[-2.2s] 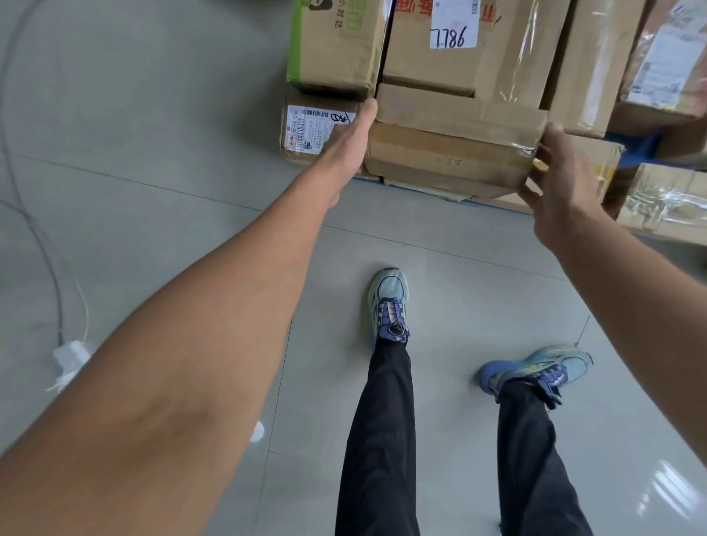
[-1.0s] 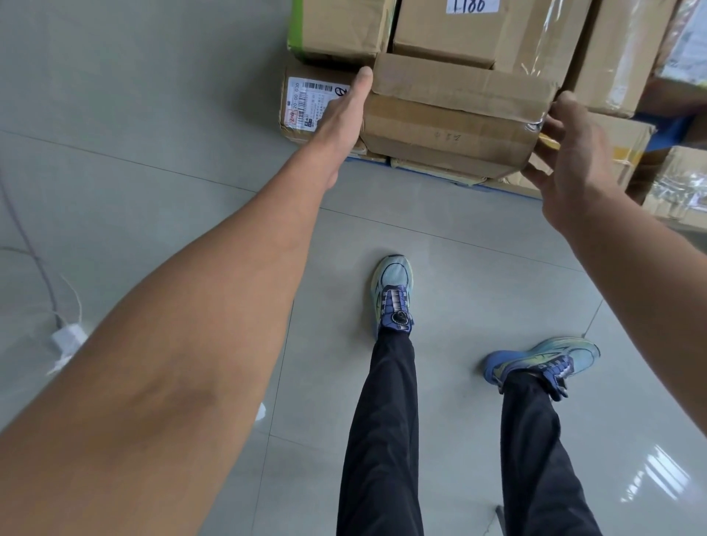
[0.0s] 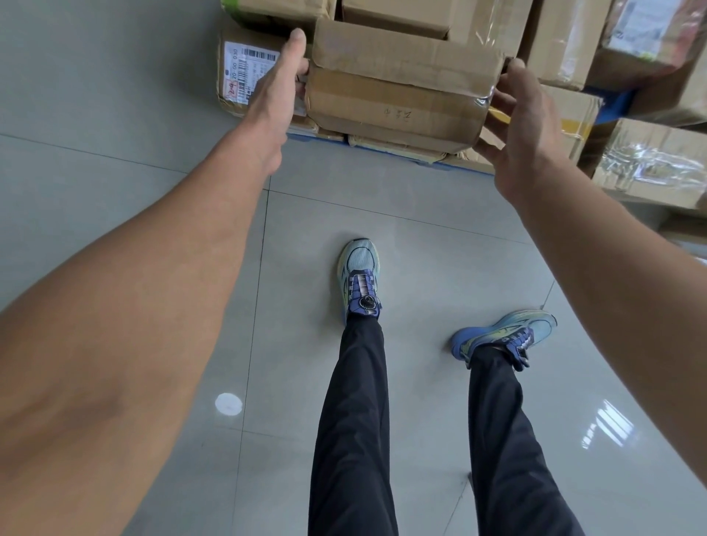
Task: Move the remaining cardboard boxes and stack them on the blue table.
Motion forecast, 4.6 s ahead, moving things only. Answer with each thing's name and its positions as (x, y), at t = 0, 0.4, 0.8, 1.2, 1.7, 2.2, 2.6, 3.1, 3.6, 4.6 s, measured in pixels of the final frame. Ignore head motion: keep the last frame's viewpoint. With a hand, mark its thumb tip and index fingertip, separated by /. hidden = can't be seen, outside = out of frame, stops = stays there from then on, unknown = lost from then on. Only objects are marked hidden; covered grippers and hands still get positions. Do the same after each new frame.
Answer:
long brown taped cardboard box: (401, 84) (400, 87) (402, 88) (376, 98) stops
small plain cardboard box: hidden hidden hidden hidden outside outside outside outside outside (672, 145)
left hand: (299, 41)/(319, 71) (299, 42)/(324, 73) (303, 40)/(318, 66) (330, 38)/(331, 58) outside/(642, 63) outside outside outside outside (686, 120)/(622, 122)
right hand: (508, 70)/(475, 83) (504, 75)/(472, 87) (501, 79)/(471, 91) (518, 85)/(494, 109) outside outside outside outside outside outside

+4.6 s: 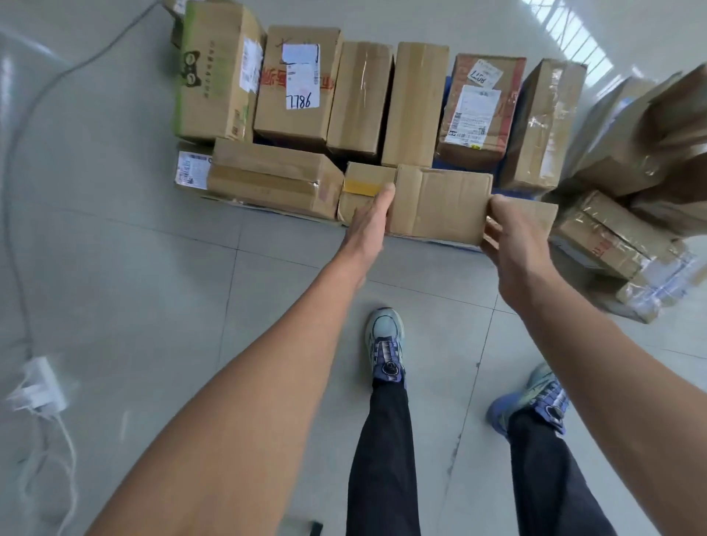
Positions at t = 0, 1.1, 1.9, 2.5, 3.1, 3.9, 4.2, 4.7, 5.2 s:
small plain cardboard box: (440, 204) (390, 197) (378, 195) (364, 192) stops
worn cardboard box with red characters: (611, 235) (611, 235) (611, 235) (611, 235) (622, 235) (668, 245) (695, 234) (529, 191) (495, 195)
left hand: (394, 186)/(390, 190) (340, 217)/(337, 212) (335, 220)/(337, 215) (480, 249)/(478, 251) (622, 220)/(586, 204) (649, 230)/(603, 225) (659, 225)/(602, 216) (471, 180)/(471, 197) (438, 180)/(441, 191)
right hand: (490, 203)/(469, 217) (415, 193)/(409, 182) (402, 196)/(401, 181) (538, 206)/(532, 197) (674, 242)/(665, 241) outside outside (606, 182)/(588, 184) (570, 189)/(551, 193)

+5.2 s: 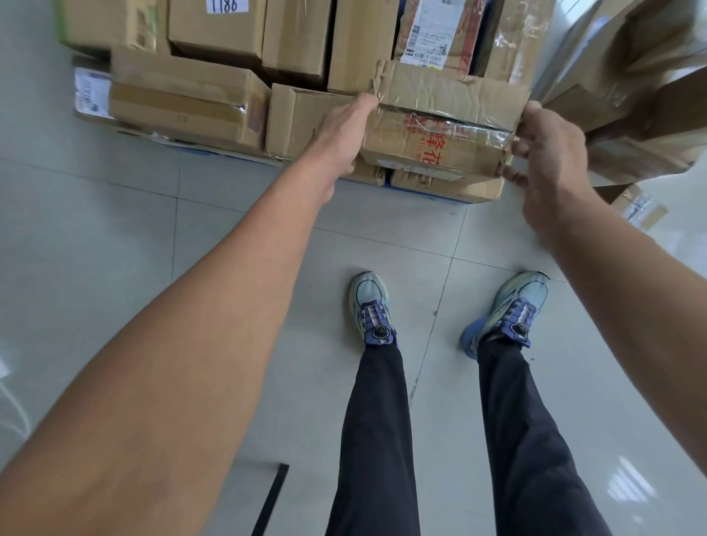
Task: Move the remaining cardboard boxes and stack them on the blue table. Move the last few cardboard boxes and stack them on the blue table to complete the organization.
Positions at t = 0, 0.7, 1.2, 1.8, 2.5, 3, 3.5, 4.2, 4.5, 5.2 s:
worn cardboard box with red characters: (444, 122) (430, 133) (424, 137) (427, 133) (413, 136) stops
left hand: (376, 99)/(383, 116) (355, 111)/(360, 120) (354, 117)/(358, 128) (359, 112)/(363, 120) (361, 122)/(359, 121) (407, 44)/(405, 62) outside unknown
right hand: (524, 111)/(504, 117) (507, 128)/(489, 128) (502, 134)/(487, 130) (501, 139)/(485, 136) (499, 143)/(487, 140) (605, 108)/(589, 102) outside unknown

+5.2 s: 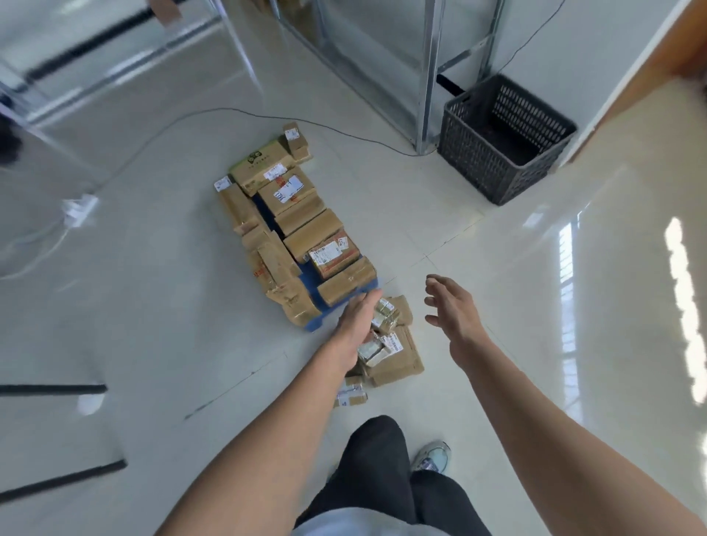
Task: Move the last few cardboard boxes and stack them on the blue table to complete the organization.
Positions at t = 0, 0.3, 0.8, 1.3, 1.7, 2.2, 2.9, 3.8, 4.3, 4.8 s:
narrow cardboard box with white shipping label: (294, 136) (294, 136) (294, 136) (294, 136) (294, 136) (294, 136) (294, 136) (295, 133) (309, 131) (307, 158)
left hand: (379, 289)/(377, 294) (386, 280)/(386, 292) (384, 221)/(391, 230) (373, 127)/(379, 141) (353, 73)/(357, 86) (300, 78)/(306, 90) (294, 117)/(298, 122) (292, 136)/(298, 144) (309, 140)/(316, 150) (315, 168)/(319, 172)
right hand: (430, 281)/(425, 279) (430, 261)/(424, 261) (415, 191)/(409, 196) (391, 110)/(386, 115) (363, 59)/(359, 61) (309, 63)/(307, 68) (294, 101)/(293, 105) (289, 118)/(293, 124) (301, 110)/(306, 119) (295, 138)/(297, 146)

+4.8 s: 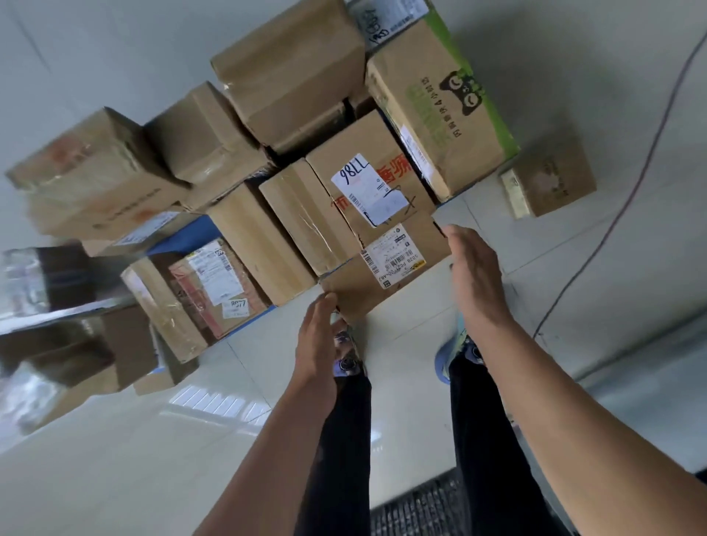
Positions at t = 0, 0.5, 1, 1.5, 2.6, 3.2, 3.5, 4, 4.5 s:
narrow cardboard box with white shipping label: (387, 262) (369, 208) (387, 183) (368, 211) (381, 211) stops
left hand: (329, 296)/(337, 295) (313, 195)/(314, 198) (355, 141)/(347, 142) (319, 215)/(322, 225) (342, 231)/(329, 221) (370, 214)/(367, 210) (505, 209)/(489, 205) (558, 189)/(541, 197) (556, 171)/(536, 186)
right hand: (455, 230)/(441, 230) (433, 218)/(419, 219) (422, 231)/(417, 226) (422, 228)/(415, 214) (426, 228)/(426, 208) (471, 230)/(469, 211) (538, 215)/(538, 199) (606, 175)/(597, 175) (592, 154)/(582, 161)

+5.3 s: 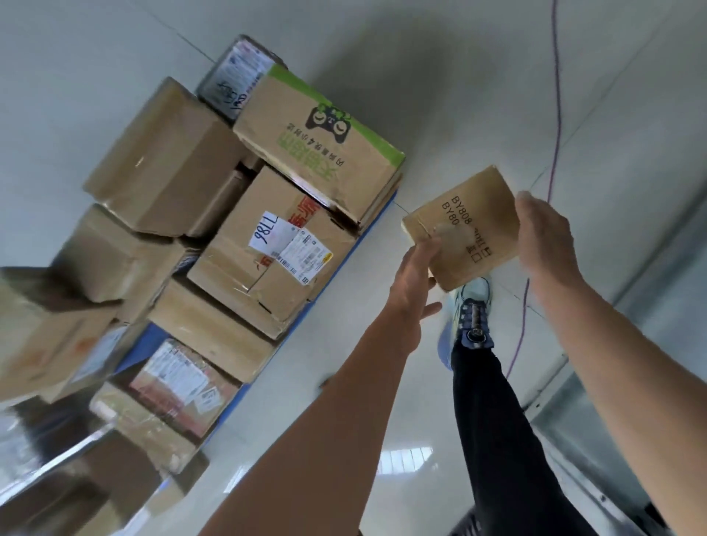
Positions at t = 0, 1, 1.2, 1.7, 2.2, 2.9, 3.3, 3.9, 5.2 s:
small cardboard box printed BY80B: (466, 228) (247, 408) (218, 382) (219, 340) (216, 331) (223, 332) (226, 330) (229, 335) (229, 335)
left hand: (437, 238)/(434, 244) (174, 484)/(201, 466) (159, 450)/(184, 434) (179, 398)/(197, 388) (176, 388)/(194, 374) (186, 385)/(200, 382) (189, 386)/(205, 372) (147, 435)/(165, 416) outside
right hand: (524, 193)/(508, 214) (252, 376)/(271, 412) (210, 354)/(230, 388) (214, 317)/(231, 323) (210, 309)/(228, 313) (220, 313)/(236, 316) (220, 315)/(235, 319) (174, 354)/(206, 346) outside

